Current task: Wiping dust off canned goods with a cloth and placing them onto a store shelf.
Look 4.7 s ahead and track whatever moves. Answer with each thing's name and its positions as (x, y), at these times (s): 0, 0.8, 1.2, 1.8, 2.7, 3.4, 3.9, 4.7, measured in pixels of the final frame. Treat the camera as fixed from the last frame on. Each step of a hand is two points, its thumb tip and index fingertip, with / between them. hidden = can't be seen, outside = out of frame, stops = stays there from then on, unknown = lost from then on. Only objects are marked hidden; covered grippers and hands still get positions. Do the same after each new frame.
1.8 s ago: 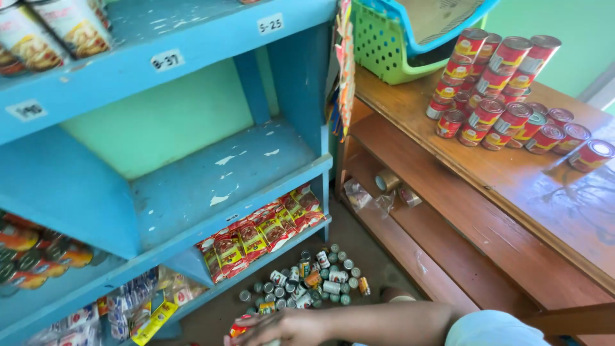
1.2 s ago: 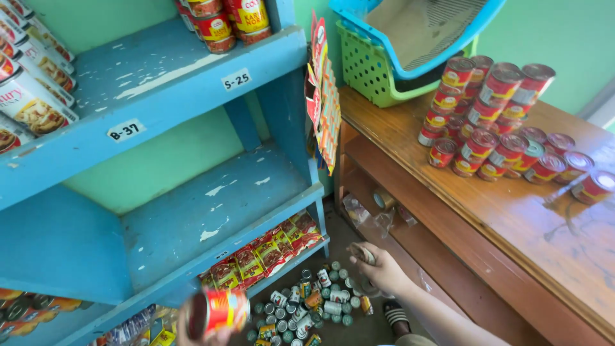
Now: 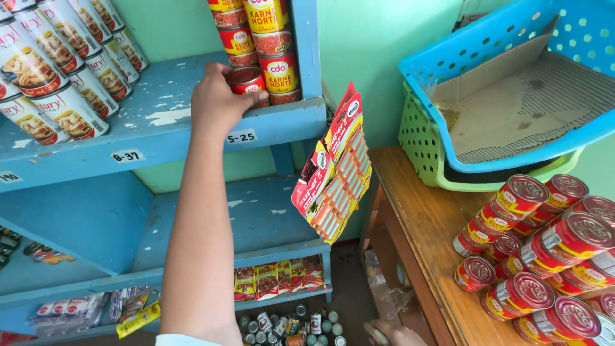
small red and yellow can: (522, 196) (522, 196) (522, 196) (494, 206) outside outside stops
grey-beige cloth: (376, 334) outside outside outside outside outside outside outside
left hand: (265, 100)/(227, 75) (238, 121)/(230, 108) (471, 275)/(470, 229) (515, 228)/(496, 191) outside outside outside outside
right hand: (374, 342)/(370, 327) (516, 329)/(498, 305) outside outside outside outside outside outside

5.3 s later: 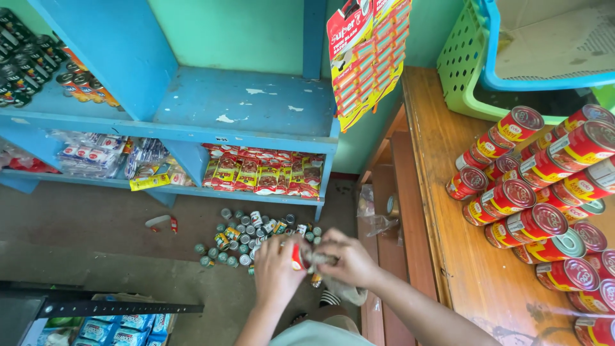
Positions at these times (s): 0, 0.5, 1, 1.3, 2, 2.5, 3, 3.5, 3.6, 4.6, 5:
small red and yellow can: (297, 256) (300, 263) (299, 263) (305, 265) (296, 267) (284, 266) (297, 277) (289, 268) (289, 270) (300, 268) (304, 267)
grey-beige cloth: (336, 279) (331, 282) (335, 277) (334, 276) (326, 279) (322, 289) (321, 284) (328, 288) (327, 295) (332, 292) (331, 280)
left hand: (302, 267)/(297, 239) (301, 271)/(300, 244) (303, 272)/(295, 245) (310, 275)/(298, 248) (297, 274)/(290, 250) (286, 274)/(285, 248) (301, 278)/(293, 255) (292, 278)/(287, 249) (295, 277)/(290, 249) (303, 275)/(297, 251) (305, 275)/(298, 251)
right hand: (322, 267)/(315, 252) (318, 265)/(314, 252) (318, 263)/(315, 250) (321, 259)/(317, 246) (314, 262)/(309, 250) (308, 279)/(303, 266) (311, 272)/(306, 258) (311, 276)/(307, 263) (310, 279)/(305, 266) (318, 276)/(313, 263) (319, 266)/(314, 252)

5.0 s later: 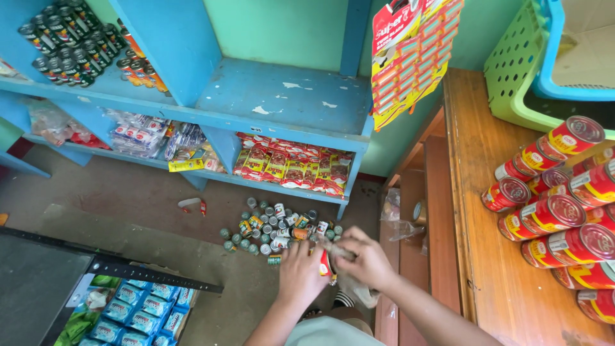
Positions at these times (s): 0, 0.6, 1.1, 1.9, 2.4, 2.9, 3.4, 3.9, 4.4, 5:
small red and yellow can: (324, 262) (313, 261) (321, 263) (316, 259) (325, 267) (329, 254) (330, 247) (323, 241) (323, 242) (334, 232)
grey-beige cloth: (351, 279) (348, 297) (359, 285) (356, 282) (348, 277) (349, 256) (349, 258) (338, 243) (339, 272) (346, 271)
left hand: (324, 271)/(319, 246) (309, 273)/(309, 245) (318, 273)/(318, 243) (328, 273)/(313, 246) (313, 250)/(329, 245) (312, 241)/(336, 236) (313, 237)/(335, 231) (316, 242)/(323, 235) (301, 231)/(327, 228) (274, 232)/(306, 236)
right hand: (340, 263)/(336, 248) (332, 278)/(327, 265) (339, 265)/(337, 254) (336, 252)/(341, 249) (338, 255)/(341, 241) (345, 252)/(350, 238) (348, 247)/(351, 235) (330, 257)/(334, 241) (329, 260)/(330, 217) (330, 251)/(335, 225)

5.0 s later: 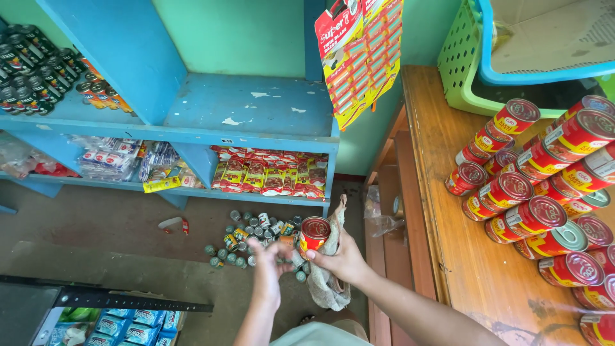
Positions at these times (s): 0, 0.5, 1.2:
left hand: (253, 243)/(287, 244) (303, 235)/(312, 231) (306, 238)/(320, 232)
right hand: (310, 256)/(313, 229) (333, 238)/(327, 228) (336, 252)/(328, 223)

